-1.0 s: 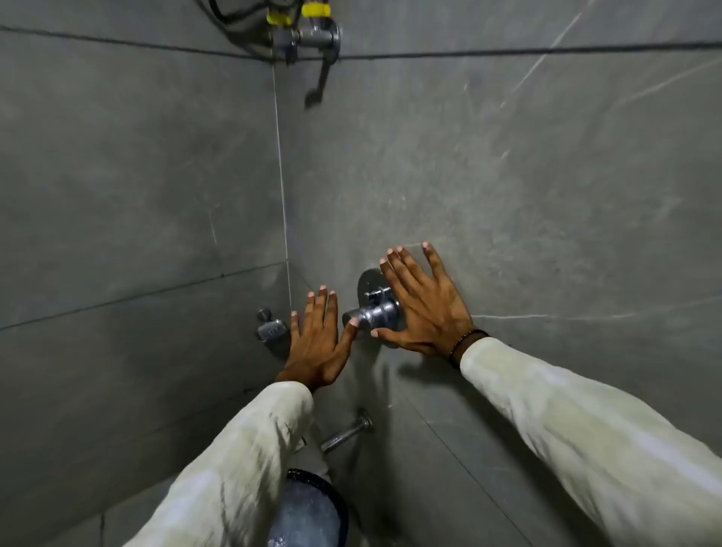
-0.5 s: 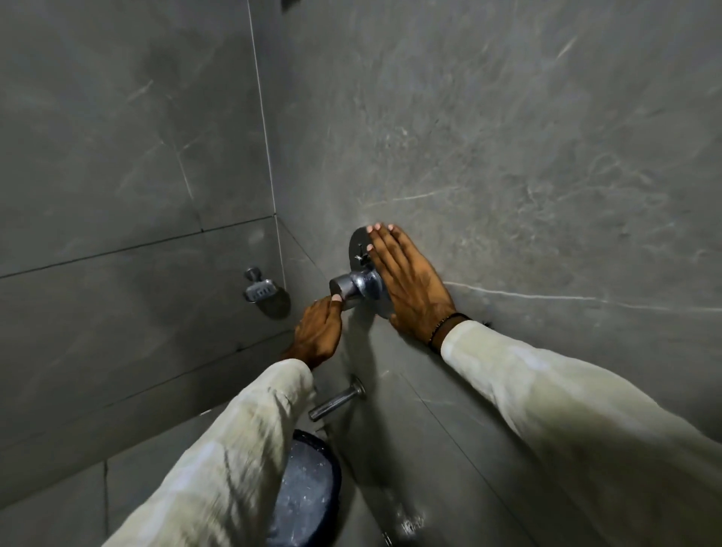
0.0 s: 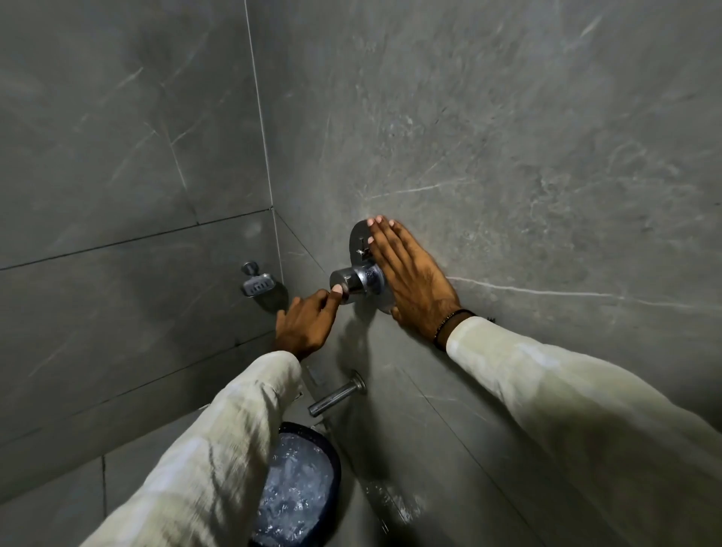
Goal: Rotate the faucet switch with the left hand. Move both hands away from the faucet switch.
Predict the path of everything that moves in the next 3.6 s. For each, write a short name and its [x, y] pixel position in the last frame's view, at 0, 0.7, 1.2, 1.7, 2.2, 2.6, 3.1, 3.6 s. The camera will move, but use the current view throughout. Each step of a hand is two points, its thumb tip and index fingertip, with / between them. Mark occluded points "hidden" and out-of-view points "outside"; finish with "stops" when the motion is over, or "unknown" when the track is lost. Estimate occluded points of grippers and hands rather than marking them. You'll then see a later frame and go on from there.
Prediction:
chrome faucet lever handle: [349, 283] [349, 280] [356, 279] [359, 280] [360, 281] [363, 280] [366, 278] [370, 277]
left hand: [335, 285]/[335, 303] [334, 269]/[328, 281] [354, 254]/[350, 246] [362, 250]/[363, 245] [368, 249]/[354, 241] [373, 256]/[361, 248] [363, 282]/[360, 266] [356, 279]/[358, 238]
right hand: [377, 290]/[369, 228] [376, 290]/[369, 227] [374, 294]/[368, 227] [376, 291]/[369, 226] [375, 290]/[371, 226] [373, 289]/[371, 224] [376, 289]/[370, 226] [395, 295]/[385, 231]

